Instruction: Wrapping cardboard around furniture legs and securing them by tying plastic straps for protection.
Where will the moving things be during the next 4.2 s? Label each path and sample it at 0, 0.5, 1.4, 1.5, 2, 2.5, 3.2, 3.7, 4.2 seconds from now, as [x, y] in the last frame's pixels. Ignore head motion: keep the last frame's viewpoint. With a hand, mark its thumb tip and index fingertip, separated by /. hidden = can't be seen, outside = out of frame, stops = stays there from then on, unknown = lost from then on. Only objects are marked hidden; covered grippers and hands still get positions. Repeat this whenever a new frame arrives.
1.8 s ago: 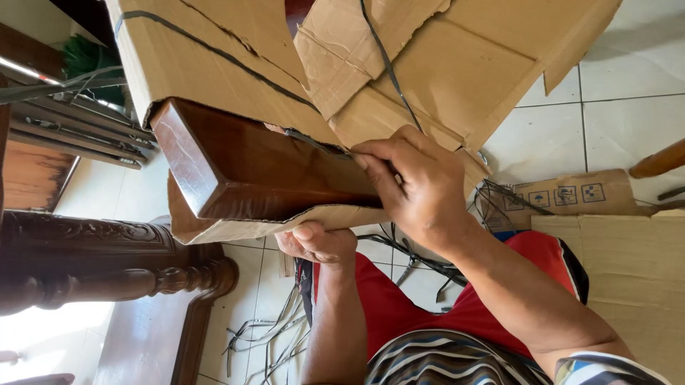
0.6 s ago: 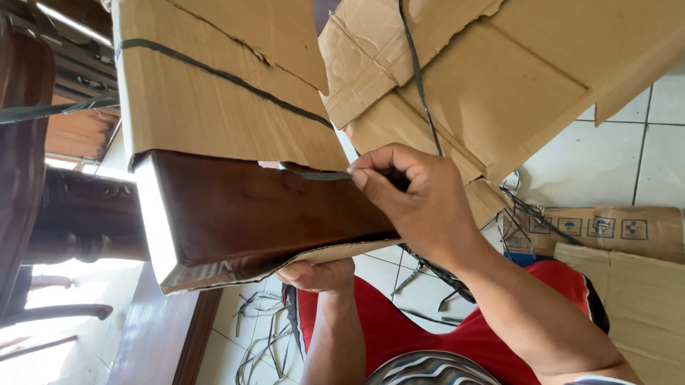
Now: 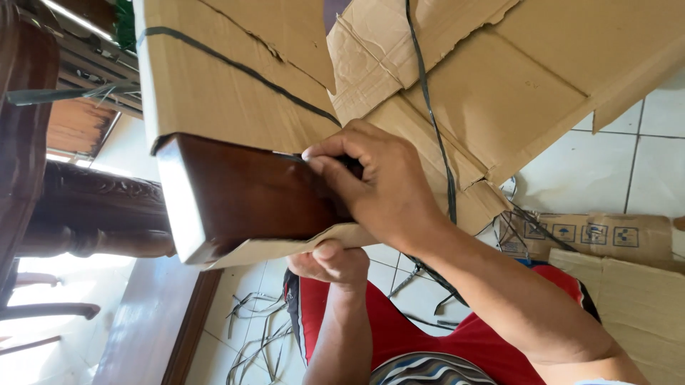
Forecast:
brown cardboard wrapping piece: [300, 245] [285, 236] [271, 245] [268, 242] [287, 227] [283, 240] [289, 234] [297, 212] [271, 238]
short black plastic strap: [300, 157] [285, 160] [259, 165] [261, 182] [255, 170] [258, 203] [281, 263] [313, 244] [319, 251]
left hand: [323, 248]/[322, 212] [318, 241]/[307, 210] [263, 195]/[271, 166] [277, 213]/[269, 184] [254, 194]/[261, 150] [259, 211]/[265, 199] [306, 286]/[294, 291] [348, 259]/[344, 261] [346, 268]/[348, 271]
right hand: [315, 162]/[308, 155] [289, 308]/[280, 176] [287, 254]/[289, 142] [288, 257]/[293, 141] [310, 237]/[313, 135] [298, 253]/[319, 173] [316, 239]/[348, 190] [340, 183]/[345, 179] [349, 244]/[355, 246]

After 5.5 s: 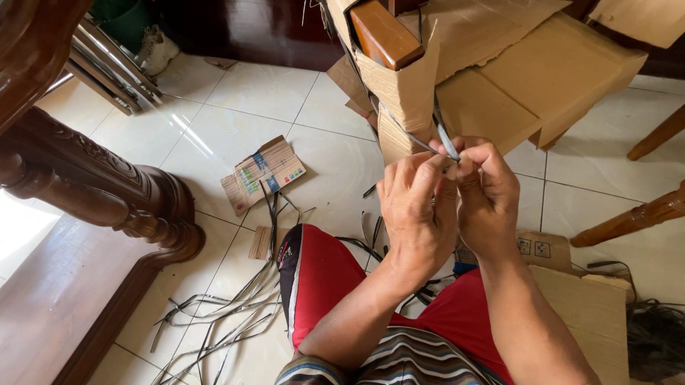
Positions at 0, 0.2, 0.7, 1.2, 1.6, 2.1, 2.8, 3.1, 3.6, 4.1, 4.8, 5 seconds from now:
short black plastic strap: [439, 144] [431, 151] [426, 149] [423, 139] [422, 149] [408, 143] [412, 145] [410, 146] [418, 144] [428, 143] [416, 134] [414, 138]
left hand: [452, 171]/[453, 164] [439, 167]/[445, 169] [446, 167]/[443, 173] [440, 172]/[431, 162] [414, 150]/[416, 166] [417, 152]/[421, 162] [419, 153]/[419, 159] [418, 154]/[417, 162] [425, 156]/[421, 161] [430, 155]/[427, 154] [395, 150]/[402, 158] [395, 157]/[401, 165]
right hand: [458, 155]/[449, 177] [452, 165]/[444, 179] [479, 140]/[454, 146] [435, 138]/[441, 153] [437, 170]/[440, 185] [466, 154]/[423, 137] [445, 148]/[433, 147] [423, 137]/[440, 144] [435, 147]/[422, 151] [464, 112]/[454, 132] [480, 89]/[479, 108] [464, 88]/[475, 98]

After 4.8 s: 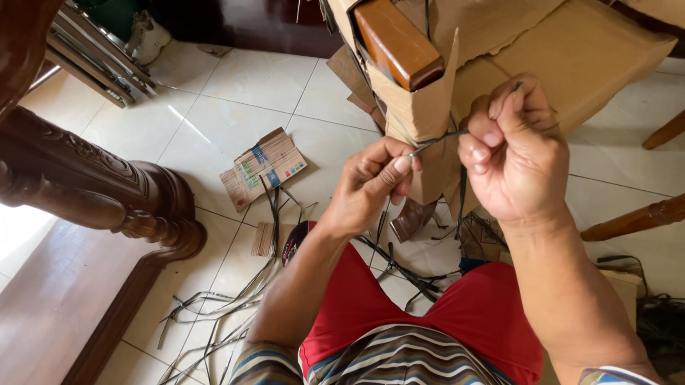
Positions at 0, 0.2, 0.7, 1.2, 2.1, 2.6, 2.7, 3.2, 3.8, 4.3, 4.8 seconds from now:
left hand: [407, 159]/[415, 168] [407, 166]/[413, 175] [401, 147]/[411, 150] [400, 176]/[408, 175] [434, 168]/[439, 161] [430, 153]/[413, 140] [431, 154]/[412, 141] [421, 161]/[415, 151] [425, 160]/[407, 165] [412, 164]/[418, 161] [421, 165]/[422, 152]
right hand: [508, 94]/[506, 115] [487, 89]/[499, 103] [451, 186]/[438, 206] [517, 128]/[511, 145] [447, 151]/[442, 142] [440, 156]/[445, 156] [438, 157]/[439, 152] [440, 147]/[437, 149] [437, 154]/[434, 151] stops

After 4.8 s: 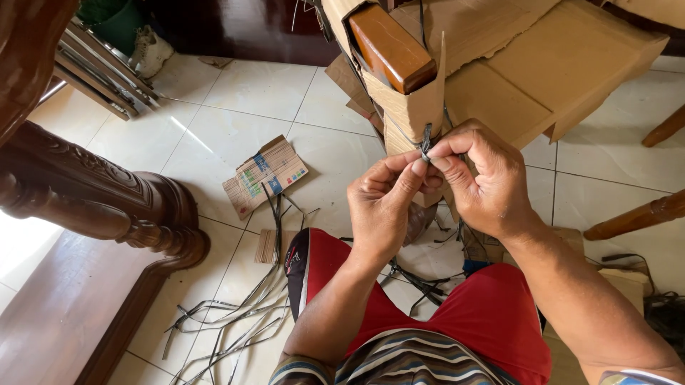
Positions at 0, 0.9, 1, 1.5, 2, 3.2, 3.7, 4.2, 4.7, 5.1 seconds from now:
left hand: [420, 164]/[420, 152] [399, 149]/[404, 146] [397, 151]/[403, 142] [414, 150]/[419, 149] [429, 150]/[426, 149] [428, 150]/[418, 150] [415, 146]/[418, 154] [414, 156]/[421, 160] [417, 158]/[409, 153] [425, 150]/[424, 154]
right hand: [435, 151]/[435, 153] [454, 127]/[455, 136] [459, 126]/[458, 134] [444, 136]/[448, 138] [466, 151]/[470, 126] [465, 160]/[465, 140] [452, 134]/[456, 140] [451, 134]/[458, 139] [448, 127]/[458, 137] [457, 130]/[455, 136]

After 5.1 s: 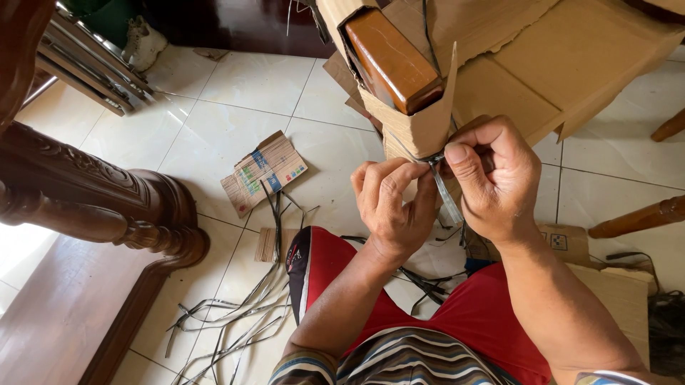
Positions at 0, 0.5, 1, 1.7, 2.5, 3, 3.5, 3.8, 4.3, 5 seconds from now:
long black plastic strap: [435, 53] [435, 53] [435, 53] [435, 53] [435, 53] [435, 53] [329, 164] [331, 164] [338, 163] [281, 163]
left hand: [427, 162]/[427, 167] [432, 171]/[422, 170] [445, 179]/[424, 170] [397, 202]/[388, 202] [348, 232]/[350, 234] [306, 241]/[301, 243] [293, 245]/[291, 251] [293, 246]/[292, 252] [292, 247]/[291, 253] [308, 220]/[304, 221]
right hand: [462, 141]/[459, 146] [435, 191]/[447, 209] [444, 194]/[447, 222] [471, 220]/[462, 238] [465, 222]/[466, 225] [355, 225]/[357, 204] [371, 205]/[364, 185] [377, 202]/[376, 195] [381, 194]/[385, 192] [348, 226]/[350, 229]

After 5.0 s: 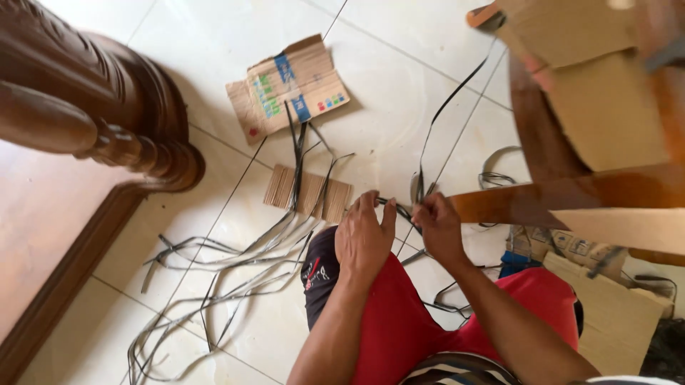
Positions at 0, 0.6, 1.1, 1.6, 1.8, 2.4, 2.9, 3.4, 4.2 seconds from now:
long black plastic strap: [430, 134] [457, 142] [488, 151] [633, 183] [638, 186] [588, 243] [677, 227] [605, 249] [594, 253]
left hand: [392, 202]/[377, 198] [433, 182]/[439, 177] [445, 194]/[454, 192] [475, 205]/[481, 206] [489, 219]/[497, 225] [587, 244]/[579, 248] [521, 231]/[517, 242] [617, 245]/[609, 256] [590, 249]/[586, 261]
right hand: [418, 209]/[420, 212] [473, 262]/[464, 253] outside/[674, 275] [635, 236]/[616, 231] [626, 250]/[609, 248] [585, 254]/[568, 263] [657, 272]/[641, 276] [588, 261]/[576, 263] [582, 264]/[575, 277]

